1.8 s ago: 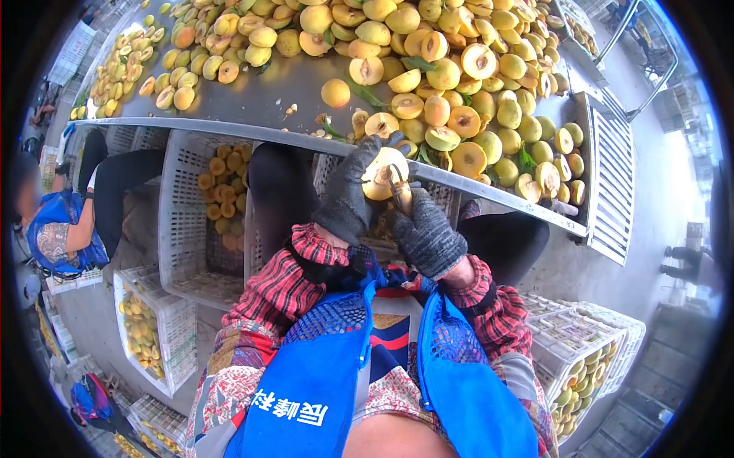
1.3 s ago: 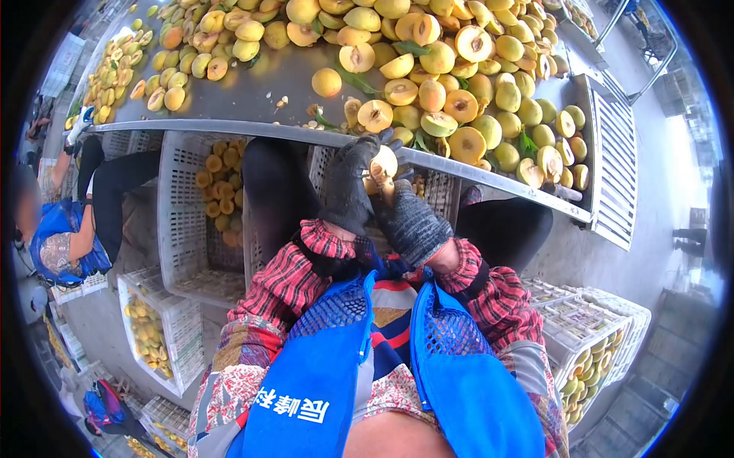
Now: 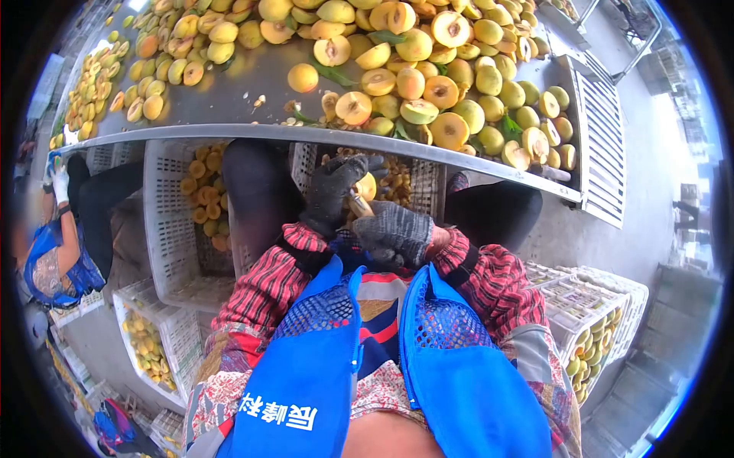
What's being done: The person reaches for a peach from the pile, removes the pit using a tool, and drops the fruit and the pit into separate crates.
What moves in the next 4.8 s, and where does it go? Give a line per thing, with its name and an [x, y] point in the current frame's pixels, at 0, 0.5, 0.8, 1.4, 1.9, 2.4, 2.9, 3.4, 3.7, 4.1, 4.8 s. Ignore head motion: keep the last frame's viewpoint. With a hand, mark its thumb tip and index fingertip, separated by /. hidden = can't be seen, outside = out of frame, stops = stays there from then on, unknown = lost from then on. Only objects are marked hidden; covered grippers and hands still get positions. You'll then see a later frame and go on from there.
wooden-handled pitting tool: [360, 205] [381, 204] [381, 208] [394, 183] [366, 162] [374, 143] [371, 179] [371, 181] [368, 183] [365, 196] [383, 206]
yellow peach half: [362, 187] [261, 164] hidden hidden hidden hidden hidden hidden hidden hidden hidden
orange-yellow peach half: [303, 78] [303, 78] [303, 78] [277, 84] [340, 144] [348, 151] [345, 158] [353, 167] [358, 169] [356, 181] [336, 166]
left hand: [361, 163]/[375, 161] [244, 153]/[247, 128] [215, 121]/[196, 108] [271, 67]/[298, 67] [343, 121]/[361, 106] [369, 166]/[377, 135] [327, 124]/[370, 123] [354, 146]/[377, 130] [356, 144]/[380, 137] [363, 168]/[375, 158] [323, 136]/[352, 135]
right hand: [356, 226]/[358, 231] [387, 236]/[380, 217] [382, 231]/[384, 216] [392, 208]/[398, 203] [367, 191]/[371, 170] [369, 172]/[379, 149] [365, 205]/[372, 188] [361, 206]/[374, 194] [358, 210]/[369, 199] [352, 224]/[359, 215] [387, 228]/[370, 230]

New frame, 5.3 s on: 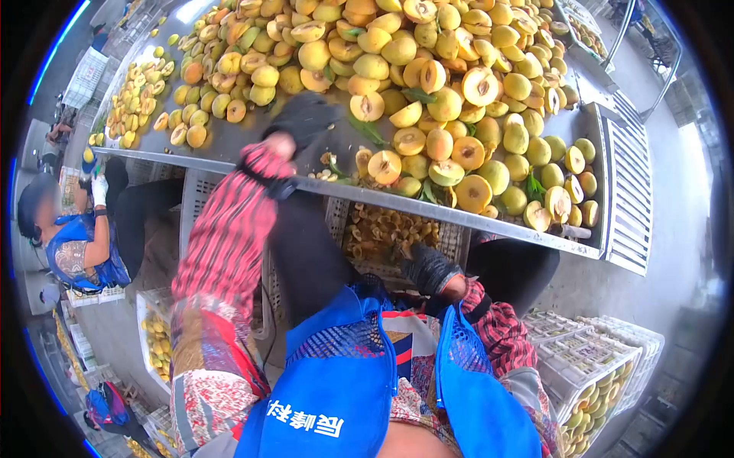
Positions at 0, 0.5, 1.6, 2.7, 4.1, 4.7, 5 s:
wooden-handled pitting tool: [404, 248] [426, 224] [399, 231] [385, 257] [405, 259] [407, 237] [435, 203]
yellow peach half: [367, 106] [372, 145] [384, 226] [379, 244] hidden hidden hidden
yellow-green peach half: hidden hidden [312, 163] [312, 163] [323, 150] [361, 194] [384, 225]
left hand: [337, 119]/[330, 114] [371, 141]/[373, 143] [380, 193]/[393, 183] [386, 224]/[397, 217] [335, 162]/[325, 135] [342, 156]/[388, 161] [385, 205]/[395, 188]
right hand: [404, 263]/[409, 255] [416, 247]/[426, 239] [396, 259]/[404, 239] [384, 292]/[380, 283] [401, 271]/[405, 259] [398, 265]/[402, 251] [407, 234]/[419, 220]

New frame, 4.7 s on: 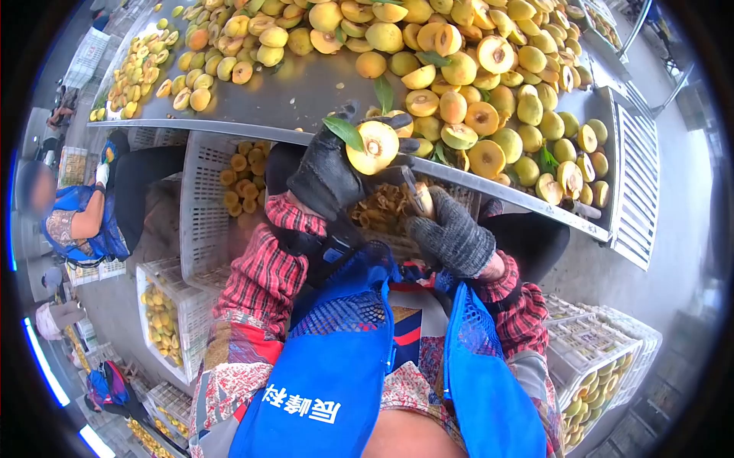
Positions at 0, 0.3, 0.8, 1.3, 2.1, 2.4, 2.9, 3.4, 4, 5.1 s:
wooden-handled pitting tool: [420, 196] [450, 162] [443, 170] [435, 188] [399, 193] [396, 204] [394, 210] [393, 214] [398, 223] [487, 154]
yellow-green peach half: [373, 147] [396, 182] [402, 197] [378, 173] [389, 180] [391, 188] [389, 192] [391, 197] [393, 193] hidden
yellow peach half: [419, 77] [419, 77] [419, 77] [419, 77] [419, 77] [419, 77] [419, 77] [419, 77] [419, 77] [425, 127]
left hand: [355, 105]/[402, 114] [397, 160]/[408, 145] [407, 161]/[419, 147] [396, 178]/[400, 149] [371, 148]/[405, 149] [407, 184]/[408, 170] [392, 180]/[398, 165] [395, 182]/[404, 177] [383, 166]/[405, 162] [432, 147]/[442, 96]
right hand: [409, 225]/[413, 211] [420, 192]/[432, 179] [424, 190]/[441, 171] [420, 207]/[425, 188] [392, 218]/[404, 207] [388, 230]/[399, 212] [385, 244]/[378, 227] [391, 239]/[385, 238] [398, 258]/[390, 248] [471, 175]/[467, 176]

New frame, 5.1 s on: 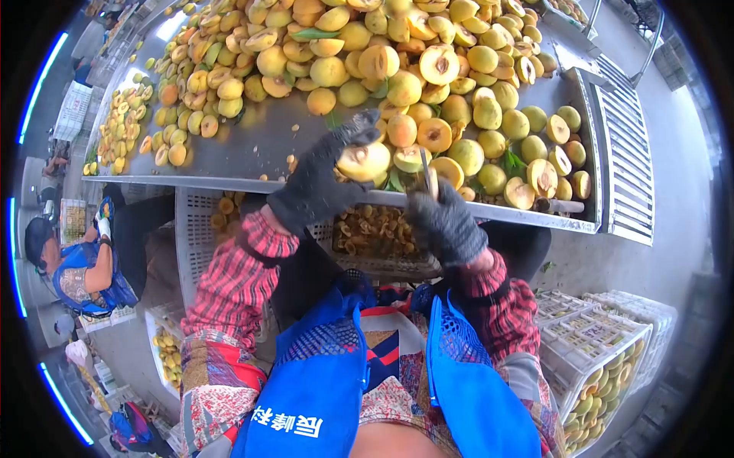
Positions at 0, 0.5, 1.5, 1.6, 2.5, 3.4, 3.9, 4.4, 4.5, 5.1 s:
wooden-handled pitting tool: [429, 177] [412, 182] [370, 206] [371, 204] [361, 219] [349, 246] [349, 249] [360, 251] [379, 247] [392, 239]
yellow peach half: [364, 161] [371, 190] [341, 191] [346, 191] [348, 211] [344, 236] [350, 236] [338, 235] [304, 222] hidden
left hand: [371, 181]/[372, 128] [359, 205]/[365, 168] [338, 176]/[354, 157] [334, 168]/[356, 156] [353, 196]/[354, 176] [348, 227]/[347, 212] [358, 237]/[354, 215] [337, 217]/[342, 211] [317, 213]/[321, 210] [360, 126]/[353, 110]
right hand: [414, 202]/[413, 203] [387, 202]/[383, 181] [363, 236]/[369, 212] [365, 234]/[372, 213] [359, 243]/[361, 230] [341, 270]/[348, 260] [351, 281]/[342, 270] [356, 279]/[355, 275] [378, 270]/[383, 259] [390, 264]/[400, 254]

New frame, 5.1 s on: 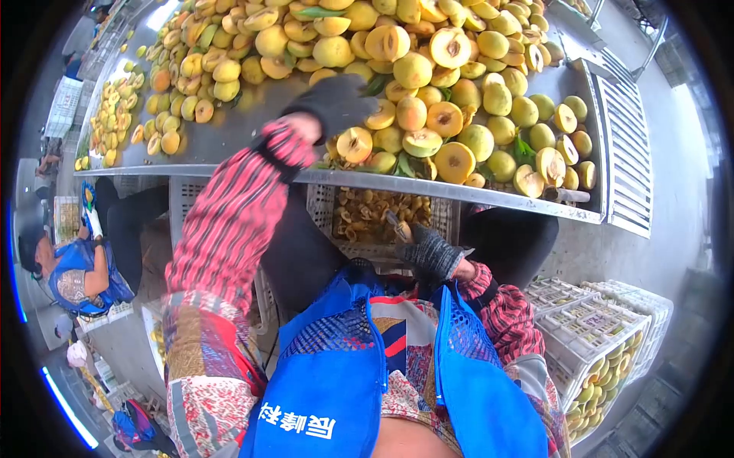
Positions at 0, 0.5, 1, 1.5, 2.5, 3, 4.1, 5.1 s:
wooden-handled pitting tool: [399, 227] [417, 222] [404, 222] [392, 221] [377, 239] [374, 243] [367, 234] [391, 228]
yellow peach half: [380, 113] [358, 120] [369, 204] [370, 211] [370, 223] [369, 226] [368, 214] [224, 216]
left hand: [370, 108]/[360, 91] [368, 118]/[379, 105] [367, 180]/[394, 174] [352, 175]/[386, 172] [382, 225]/[378, 203] [378, 220]/[387, 199] [355, 183]/[386, 185] [222, 202]/[217, 185]
right hand: [398, 253]/[407, 242] [414, 248]/[410, 241] [401, 246]/[393, 237] [383, 247]/[389, 235] [372, 265]/[379, 254] [367, 266]/[368, 264] [364, 256]/[359, 260] [392, 259]/[393, 261]

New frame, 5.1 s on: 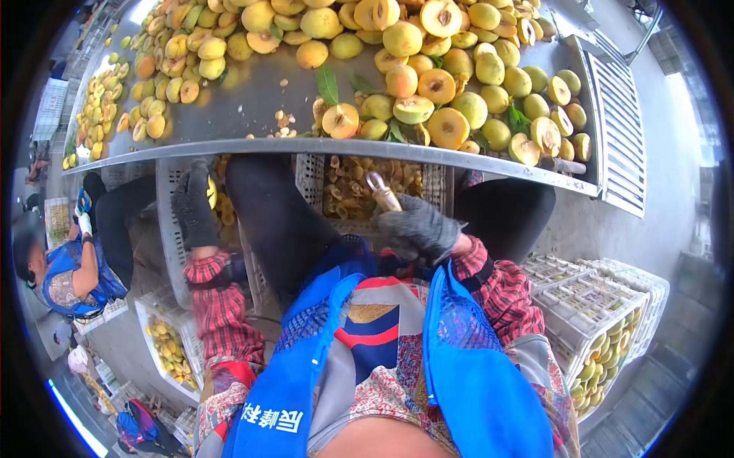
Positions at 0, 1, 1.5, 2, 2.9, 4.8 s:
wooden-handled pitting tool: [384, 195] [419, 177] [399, 155] [413, 149] [388, 178] [363, 208]
yellow peach half: [384, 13] [352, 87] [366, 148] [357, 157] [367, 167] [356, 175]
left hand: [207, 177]/[202, 161] [339, 49]/[381, 51] [357, 115]/[388, 103] [351, 134]/[381, 121] [348, 136]/[381, 126] [341, 156]/[357, 143]
right hand: [387, 228]/[388, 230] [409, 207]/[403, 190] [376, 188]/[387, 172] [398, 181]/[405, 161] [373, 207]/[383, 192] [364, 240]/[356, 232]

